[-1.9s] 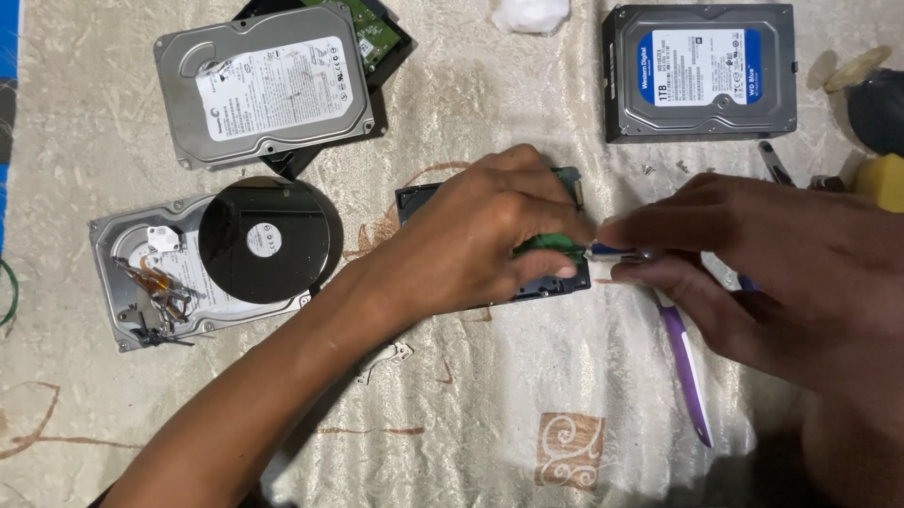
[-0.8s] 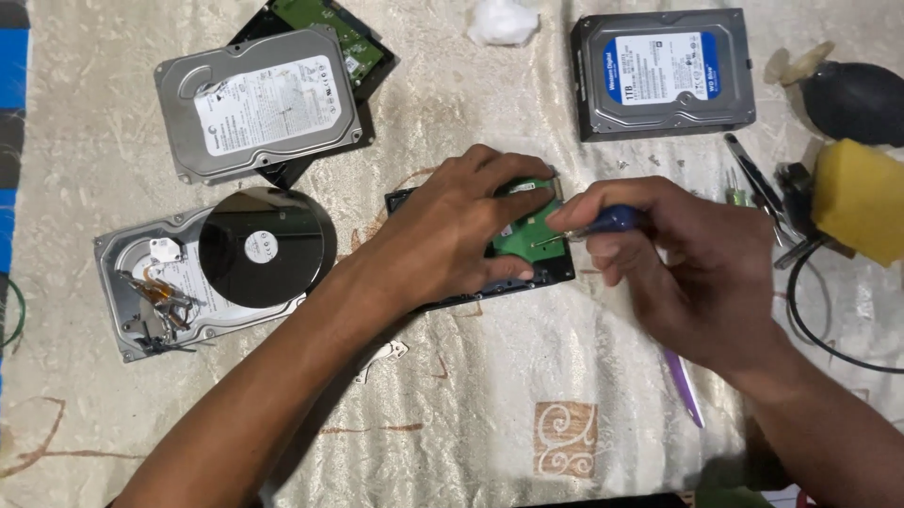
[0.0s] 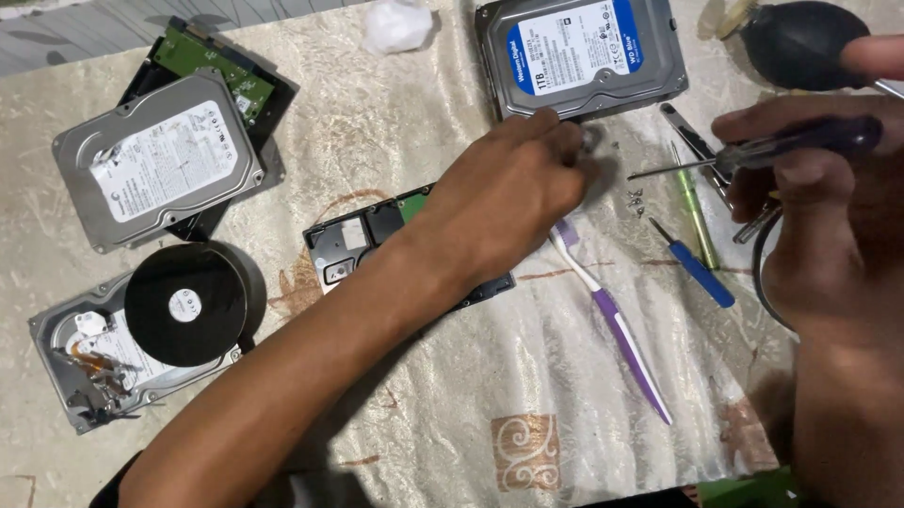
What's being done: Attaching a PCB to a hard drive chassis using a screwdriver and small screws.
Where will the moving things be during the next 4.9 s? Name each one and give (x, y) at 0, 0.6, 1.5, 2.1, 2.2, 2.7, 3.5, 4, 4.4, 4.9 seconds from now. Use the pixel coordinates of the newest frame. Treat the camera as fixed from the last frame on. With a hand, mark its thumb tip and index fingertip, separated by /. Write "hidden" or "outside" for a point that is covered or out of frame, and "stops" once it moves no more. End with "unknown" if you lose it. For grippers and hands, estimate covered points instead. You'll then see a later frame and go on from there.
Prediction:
screwdriver with dark blue handle: (756, 151) (731, 157) (683, 246) (475, 325) (473, 327) (456, 288) (536, 243) (545, 237) (458, 282) (519, 261)
left hand: (591, 189)/(578, 183) (580, 168)/(566, 181) (426, 260)/(431, 245) (426, 301)/(418, 244) (422, 300)/(412, 243) (339, 284)/(357, 253) (338, 285)/(357, 262) (351, 286)/(368, 264) (349, 287)/(365, 267) (407, 304)/(420, 279)
right hand: (810, 142)/(836, 69) (770, 142)/(795, 87) (744, 213)/(722, 195) (427, 318)/(420, 293) (426, 314)/(415, 289) (435, 306)/(421, 285) (436, 299)/(413, 289) (449, 290)/(417, 283) (434, 317)/(414, 277) (517, 269)/(511, 240)

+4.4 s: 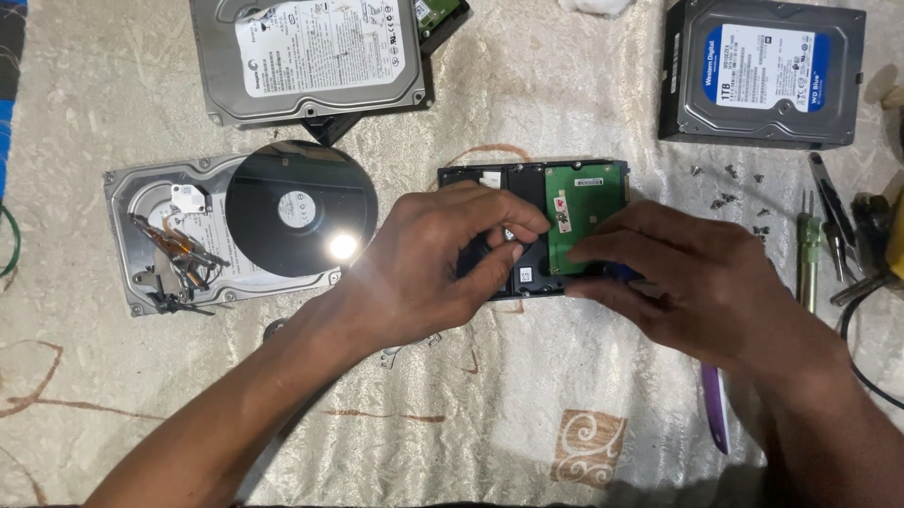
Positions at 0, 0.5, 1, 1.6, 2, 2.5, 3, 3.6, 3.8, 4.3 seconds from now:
screwdriver with dark blue handle: (624, 272) (747, 272) (665, 254) (662, 261) (658, 266) (648, 276) (625, 289) (631, 295) (641, 286) (639, 292)
left hand: (515, 246)/(541, 231) (537, 279)/(572, 258) (552, 269)/(563, 251) (557, 267)/(561, 256) (560, 268)/(566, 262) (554, 276)/(568, 265) (550, 277)/(566, 262) (647, 343)/(626, 274) (632, 311)/(630, 281) (679, 347)/(658, 277)
right hand: (576, 300)/(575, 254) (753, 280)/(733, 248) (674, 271)/(698, 226) (652, 277)/(682, 235) (646, 284)/(678, 240) (636, 293)/(654, 258) (610, 322)/(620, 293) (567, 333)/(670, 267) (592, 355)/(663, 246) (598, 342)/(675, 265)

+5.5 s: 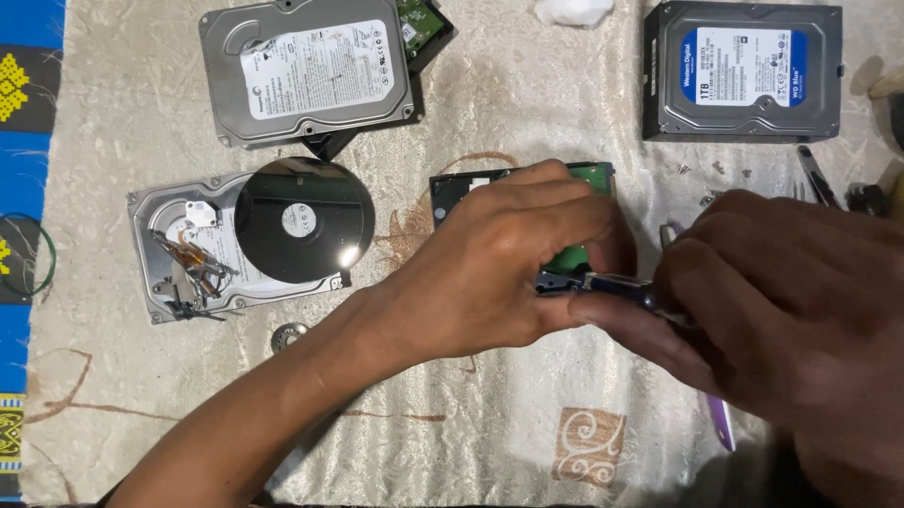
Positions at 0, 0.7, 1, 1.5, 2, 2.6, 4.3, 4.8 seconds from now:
screwdriver with dark blue handle: (610, 286) (612, 285) (611, 282) (597, 276) (628, 301) (606, 304) hidden hidden
left hand: (631, 319)/(609, 272) (618, 315)/(607, 276) (608, 294)/(616, 258) (612, 301)/(614, 263) (585, 308)/(599, 268) (533, 271)/(545, 267) (664, 180)/(712, 169) (723, 175)/(727, 173)
right hand: (569, 322)/(700, 309) (594, 359)/(626, 230) (595, 340)/(638, 261) (610, 311)/(600, 266) (641, 314)/(584, 305) (600, 295)/(595, 286) unknown

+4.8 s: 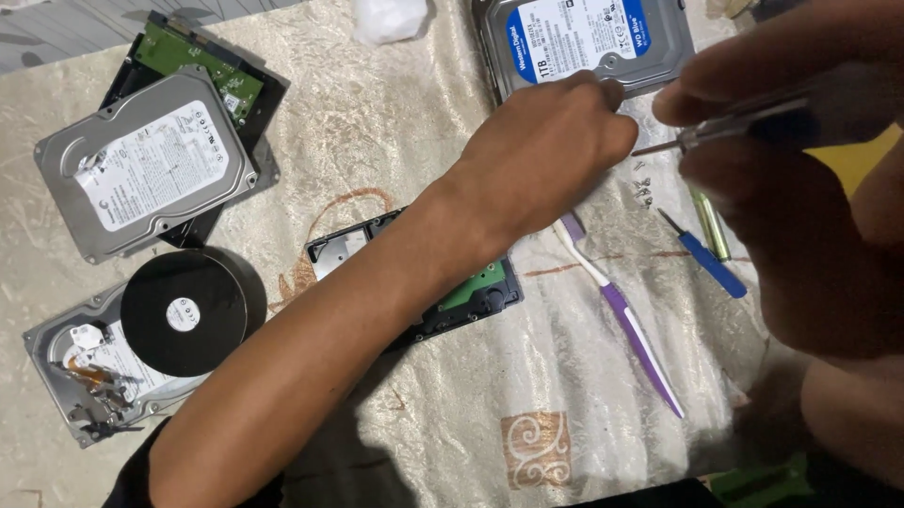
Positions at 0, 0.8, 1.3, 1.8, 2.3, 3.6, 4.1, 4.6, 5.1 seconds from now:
screwdriver with dark blue handle: hidden (727, 126) (726, 130) (736, 129) (729, 140) hidden hidden (620, 177) (619, 169)
left hand: (588, 144)/(589, 142) (603, 193)/(611, 172) (593, 174)/(608, 157) (601, 170)/(598, 152) (506, 186)/(538, 155) (412, 223)/(412, 210) (410, 222)/(415, 212) (411, 224)/(416, 214) (390, 217)/(392, 195)

